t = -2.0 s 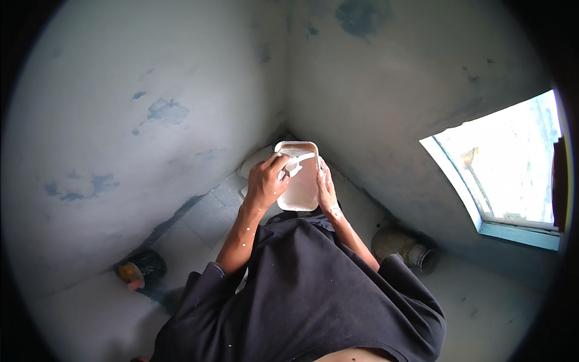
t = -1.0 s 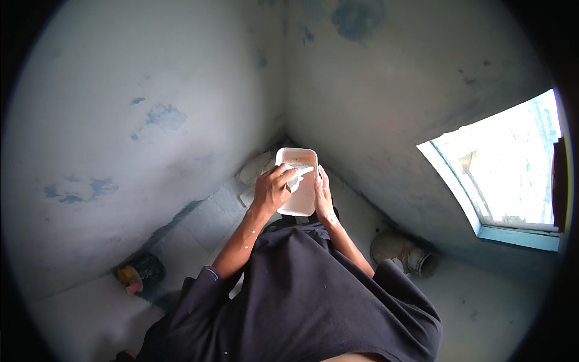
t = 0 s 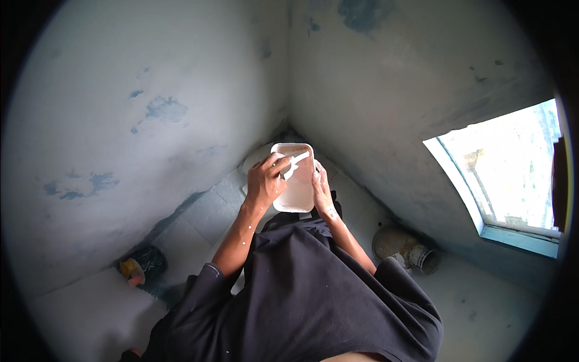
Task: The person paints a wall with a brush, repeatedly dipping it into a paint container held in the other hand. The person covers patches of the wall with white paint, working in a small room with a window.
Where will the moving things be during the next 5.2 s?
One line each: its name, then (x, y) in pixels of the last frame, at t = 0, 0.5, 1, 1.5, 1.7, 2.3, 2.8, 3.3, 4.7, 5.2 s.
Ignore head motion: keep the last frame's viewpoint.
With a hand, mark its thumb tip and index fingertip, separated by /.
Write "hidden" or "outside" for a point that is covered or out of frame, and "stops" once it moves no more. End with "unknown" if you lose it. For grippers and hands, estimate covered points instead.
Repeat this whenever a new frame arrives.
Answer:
wide white paintbrush: (291, 166) (285, 167) (279, 161) (278, 157) (278, 157) (273, 162) (276, 182) (276, 197) (197, 114) (212, 129)
pink rectangular paint tub: (294, 178) (295, 181) (295, 179) (296, 177) (295, 178) (304, 175) (322, 167) (315, 166) (312, 156) (321, 151)
left hand: (287, 170)/(288, 160) (287, 169)/(284, 162) (281, 165)/(274, 165) (280, 160)/(272, 161) (282, 159)/(273, 161) (268, 159)/(266, 161) (256, 185)/(261, 184) (258, 211)/(263, 214) (209, 132)/(216, 131) (220, 138)/(228, 140)
right hand: (314, 173)/(315, 162) (314, 174)/(317, 163) (316, 173)/(317, 164) (317, 171)/(316, 160) (316, 172)/(316, 160) (324, 171)/(327, 160) (340, 165)/(341, 157) (334, 161)/(334, 154) (334, 147)/(335, 138) (345, 145)/(344, 137)

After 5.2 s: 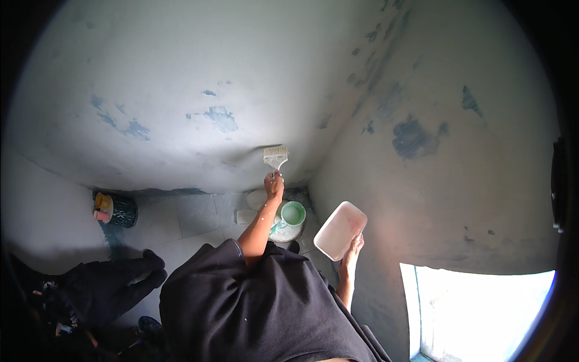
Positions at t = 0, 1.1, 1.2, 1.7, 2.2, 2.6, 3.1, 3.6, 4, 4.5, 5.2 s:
wide white paintbrush: (275, 159) (280, 143) (286, 123) (281, 151) (323, 81) (293, 160) (294, 112) (287, 146) (270, 158) (302, 68) (294, 111)
pink rectangular paint tub: (340, 231) (331, 237) (331, 236) (330, 232) (328, 232) (325, 234) (329, 234) (327, 235) (329, 242) stops
left hand: (276, 170)/(279, 176) (278, 154)/(283, 162) (283, 138)/(289, 146) (279, 164)/(280, 170) (318, 116)/(321, 120) (293, 178)/(290, 179) (289, 132)/(296, 143) (286, 165)/(284, 167) (271, 164)/(275, 169) (299, 101)/(310, 109) (301, 130)/(304, 137)
right hand: (359, 237)/(358, 231) (351, 239)/(349, 234) (351, 239)/(349, 234) (351, 234)/(346, 229) (348, 235)/(348, 230) (347, 237)/(347, 233) (351, 236)/(352, 232) (348, 238)/(348, 235) (349, 242)/(350, 240) (343, 237)/(346, 232) (345, 242)/(346, 241)

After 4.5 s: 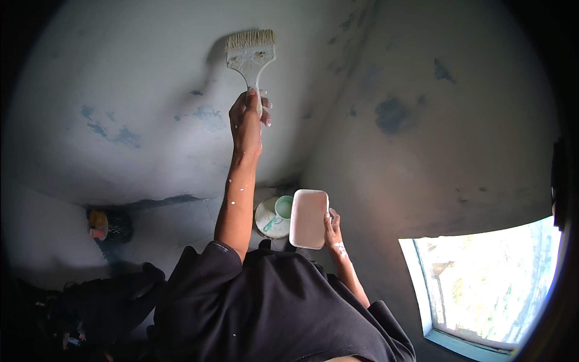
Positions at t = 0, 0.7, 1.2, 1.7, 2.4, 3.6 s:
wide white paintbrush: (251, 62) (258, 102) (268, 131) (282, 96) (263, 115) (257, 143)
pink rectangular paint tub: (309, 219) (315, 222) (315, 219) (317, 219) (316, 218) (320, 215)
left hand: (253, 92)/(265, 98) (267, 118)/(271, 124) (274, 149)/(275, 153) (293, 107)/(296, 115) (271, 126)/(275, 134) (259, 147)/(263, 157)
right hand: (327, 213)/(332, 209) (333, 219)/(335, 218) (334, 217)/(336, 215) (336, 217)/(335, 213) stops

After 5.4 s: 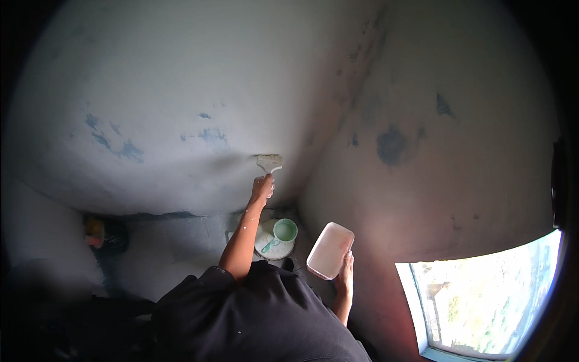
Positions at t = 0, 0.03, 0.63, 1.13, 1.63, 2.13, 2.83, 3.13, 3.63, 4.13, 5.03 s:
wide white paintbrush: (269, 165) (270, 160) (276, 165) (283, 147) (273, 189) (291, 137) (285, 175) (282, 144) (273, 181) (279, 131) (269, 157)
pink rectangular paint tub: (330, 251) (330, 250) (329, 247) (324, 245) (323, 249) (324, 239) (323, 245) (320, 247) (317, 245) (312, 246) (311, 250)
left hand: (271, 172)/(273, 180) (272, 168)/(274, 177) (274, 176)/(278, 187) (278, 169)/(280, 187) (277, 195)/(281, 205) (291, 176)/(299, 193) (288, 190)/(296, 201) (292, 178)/(297, 189) (279, 192)/(282, 199) (285, 164)/(289, 178) (271, 176)/(273, 188)
right hand: (350, 252)/(346, 247) (350, 252)/(345, 247) (348, 247)/(340, 243) (343, 244)/(336, 239) (344, 244)/(338, 242) (346, 236)/(340, 235) (342, 237)/(339, 238) (338, 238)/(335, 240) (335, 236)/(335, 237) (330, 237)/(326, 237) (327, 237)/(325, 238)

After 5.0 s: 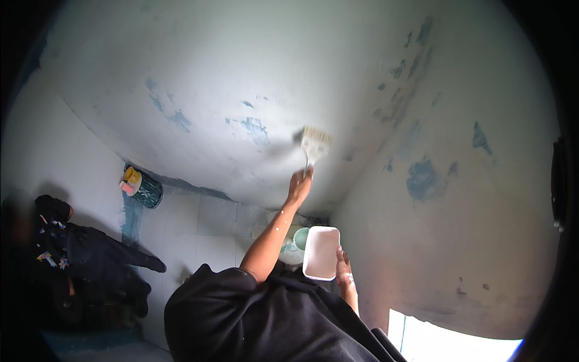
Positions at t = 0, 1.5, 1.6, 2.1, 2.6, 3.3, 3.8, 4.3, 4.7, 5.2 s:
wide white paintbrush: (314, 149) (316, 192) (321, 193) (315, 223) (321, 206) (322, 195) (330, 204) (333, 215) (338, 203) (334, 205)
pink rectangular paint tub: (321, 253) (325, 242) (323, 243) (317, 246) (319, 240) (322, 231) (323, 237) (320, 242) (327, 239) (323, 230)
left hand: (310, 166)/(309, 178) (296, 215)/(292, 213) (297, 217)/(291, 212) (307, 219)/(298, 218) (327, 198)/(317, 194) (328, 186)/(322, 182) (328, 208)/(332, 197) (327, 215)/(330, 211) (332, 205)/(337, 199) (325, 208)/(335, 202)
right hand: (340, 245)/(340, 250) (344, 242)/(342, 243) (344, 242)/(342, 242) (338, 244)/(338, 244) (342, 241)/(341, 235) (348, 235)/(350, 232) (348, 241)/(350, 232) (347, 248)/(349, 236) (355, 246)/(355, 235) (351, 237)/(351, 227)

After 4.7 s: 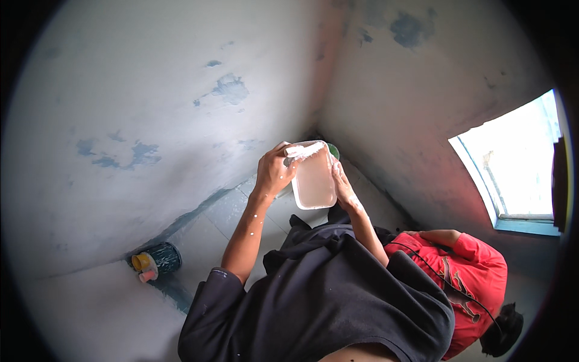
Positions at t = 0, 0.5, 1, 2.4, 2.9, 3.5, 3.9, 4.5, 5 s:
wide white paintbrush: (301, 152) (299, 154) (302, 157) (291, 136) (296, 164) (299, 175) (290, 181) (295, 176) (304, 151)
pink rectangular paint tub: (313, 176) (305, 173) (306, 168) (313, 153) (314, 169) (315, 170) (310, 166) (309, 168) (325, 149)
left hand: (299, 157)/(299, 151) (295, 161)/(298, 152) (295, 165)/(298, 154) (277, 139)/(275, 142) (281, 169)/(284, 174) (278, 177)/(283, 179) (263, 189)/(271, 191) (270, 195)/(280, 193) (286, 171)/(293, 168)
right hand: (335, 166)/(329, 157) (327, 162)/(322, 154) (329, 156)/(322, 150) (326, 135)/(323, 144) (325, 151)/(326, 159) (332, 156)/(326, 162) (328, 151)/(317, 158) (324, 157)/(316, 159) (341, 139)/(334, 143)

